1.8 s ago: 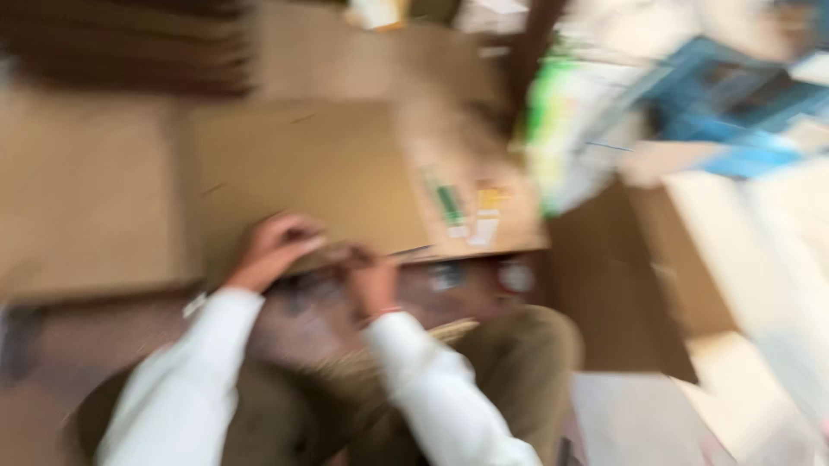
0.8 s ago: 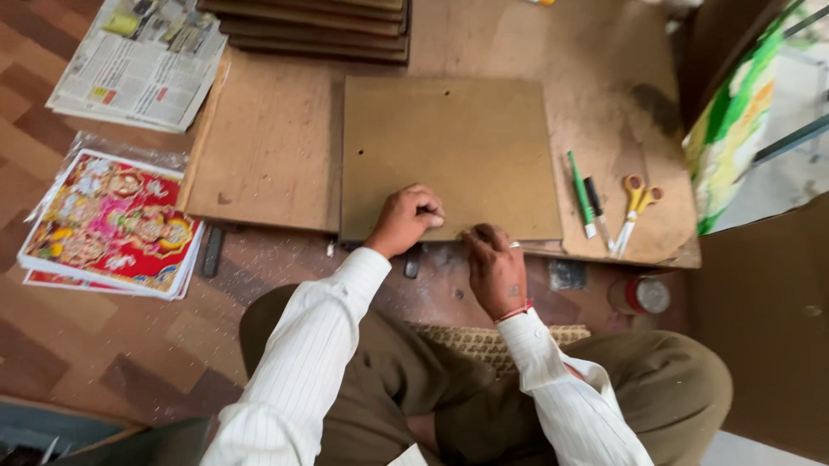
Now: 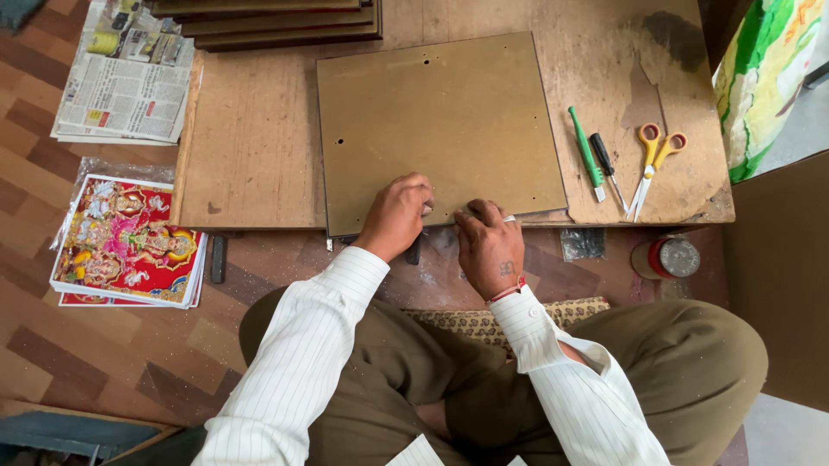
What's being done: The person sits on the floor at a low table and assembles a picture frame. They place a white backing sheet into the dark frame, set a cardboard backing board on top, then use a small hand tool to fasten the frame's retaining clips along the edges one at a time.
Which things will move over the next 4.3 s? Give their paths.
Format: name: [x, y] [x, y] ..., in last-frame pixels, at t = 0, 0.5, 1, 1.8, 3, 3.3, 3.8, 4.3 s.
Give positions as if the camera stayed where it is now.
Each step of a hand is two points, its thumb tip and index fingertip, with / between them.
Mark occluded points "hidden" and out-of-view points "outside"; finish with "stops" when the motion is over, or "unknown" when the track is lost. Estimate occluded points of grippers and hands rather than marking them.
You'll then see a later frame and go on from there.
black-handled screwdriver: [606, 168] [606, 168] [608, 160] [611, 149] [448, 186] [443, 189] [449, 178] [451, 177]
right hand: [458, 226]/[457, 215] [458, 227]/[457, 216] [576, 145]/[581, 139] [617, 156]/[621, 149] [455, 190]/[456, 153] [454, 191]/[445, 161] [456, 182]/[459, 144] [456, 183]/[462, 139]

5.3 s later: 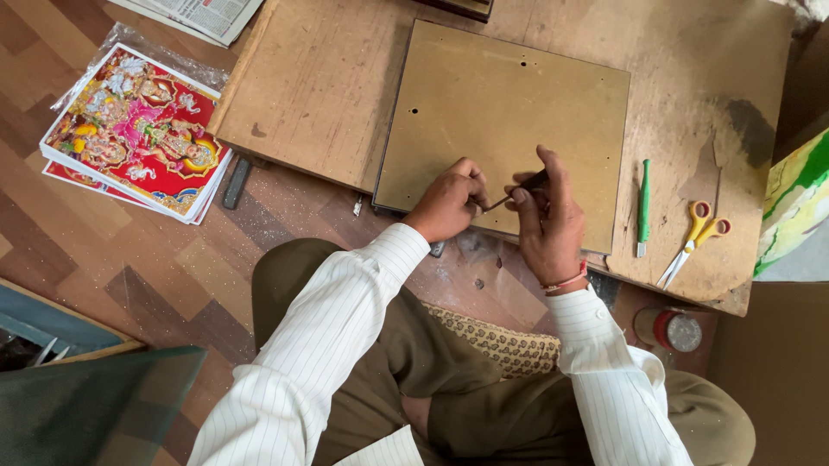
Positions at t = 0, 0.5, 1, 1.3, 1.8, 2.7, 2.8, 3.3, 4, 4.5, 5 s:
black-handled screwdriver: [521, 190] [515, 188] [504, 188] [505, 191] [507, 193] [518, 188] [517, 184] [519, 183] [526, 175] stops
left hand: [471, 207]/[480, 204] [471, 204]/[483, 203] [476, 201]/[482, 203] [479, 200]/[484, 205] [479, 200]/[489, 205] [481, 202]/[491, 204] [481, 201]/[489, 203] [480, 200]/[489, 203] [491, 205]/[494, 201] [504, 199]/[503, 191] [502, 200]/[503, 193]
right hand: [520, 190]/[540, 154] [517, 188]/[532, 145] [503, 191]/[512, 151] [501, 193]/[512, 150] [512, 193]/[523, 150] [508, 182]/[526, 157] [503, 180]/[522, 146] [507, 177]/[533, 141] [510, 172]/[530, 154] [513, 169]/[523, 140] [514, 171]/[527, 130]

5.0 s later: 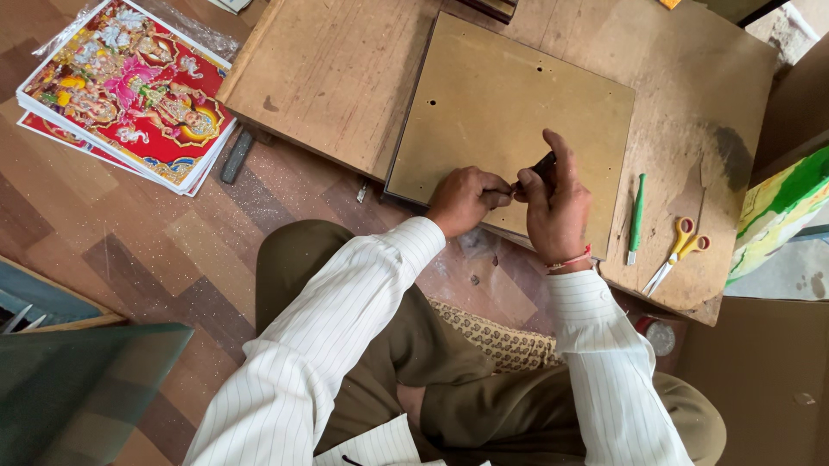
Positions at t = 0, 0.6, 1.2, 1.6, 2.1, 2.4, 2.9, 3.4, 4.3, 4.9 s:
black-handled screwdriver: [534, 173] [535, 176] [532, 178] [534, 177] [531, 180] [534, 183] [532, 183] [529, 183] [531, 181] [549, 256]
left hand: [508, 200]/[508, 193] [509, 202]/[506, 195] [508, 203]/[502, 197] [508, 204]/[505, 195] [506, 207]/[502, 197] [505, 207]/[503, 200] [506, 208]/[502, 197] [509, 207]/[506, 198] [507, 206]/[507, 200] [490, 202]/[493, 194]
right hand: [527, 173]/[545, 134] [520, 175]/[547, 155] [521, 176]/[537, 149] [514, 168]/[537, 157] [518, 172]/[531, 159] [526, 179]/[534, 172] [524, 179]/[529, 169] [526, 182]/[527, 164] [524, 187]/[530, 177] [537, 256]/[536, 242]

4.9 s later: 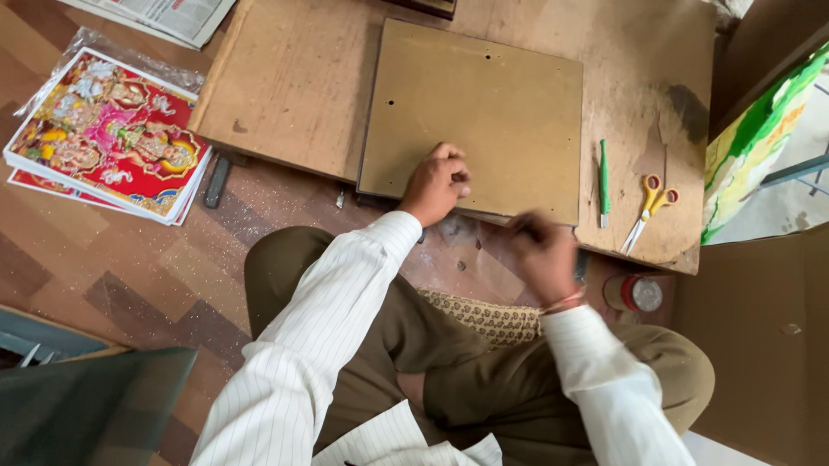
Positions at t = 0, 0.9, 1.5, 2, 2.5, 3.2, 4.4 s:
black-handled screwdriver: [525, 230] [462, 234] [479, 248] [490, 285] [544, 252] [527, 258] [608, 225]
left hand: [463, 189]/[464, 180] [389, 156]/[368, 141] [385, 139]/[375, 123] [489, 251]/[498, 245] [506, 207]/[511, 202] [502, 211]/[508, 209] [514, 208]/[514, 204]
right hand: [514, 232]/[511, 219] [460, 238]/[462, 228] [471, 244]/[469, 234] [504, 251]/[498, 255] [535, 227]/[532, 232] [519, 231]/[520, 231] [601, 214]/[617, 198]

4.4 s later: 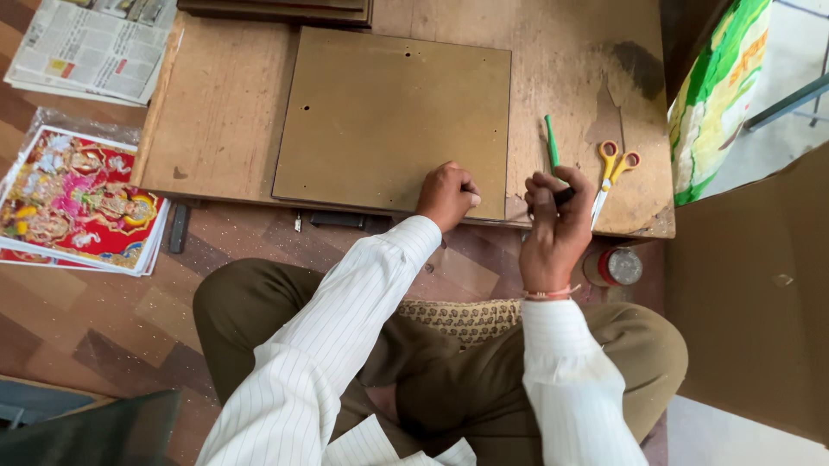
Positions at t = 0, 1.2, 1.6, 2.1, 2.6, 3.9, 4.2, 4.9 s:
black-handled screwdriver: [551, 203] [518, 200] [513, 193] [513, 196] [514, 189] [513, 194] stops
right hand: [542, 193]/[555, 174] [513, 199]/[533, 180] [508, 190]/[530, 163] [508, 194]/[530, 173] [504, 186]/[521, 172] [509, 193]/[522, 170] [512, 195]/[524, 178] [517, 194]/[530, 181]

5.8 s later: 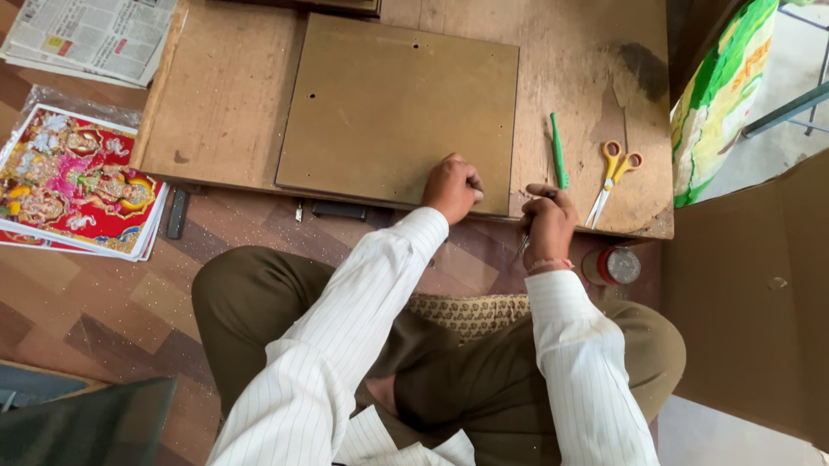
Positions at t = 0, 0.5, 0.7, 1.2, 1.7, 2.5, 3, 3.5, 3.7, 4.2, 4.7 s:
black-handled screwdriver: [532, 227] [516, 207] [515, 207] [517, 209] [519, 208] [516, 210] [517, 210] [517, 210] [524, 211] [521, 216] [543, 195]
right hand: [530, 198]/[530, 185] [486, 195]/[499, 199] [486, 194]/[500, 200] [488, 197]/[499, 198] [489, 201]/[498, 200] [488, 195]/[496, 201] [486, 197]/[498, 202] [487, 195]/[497, 201] [498, 197]/[502, 197] [500, 206]/[507, 201] [544, 180]/[575, 157]

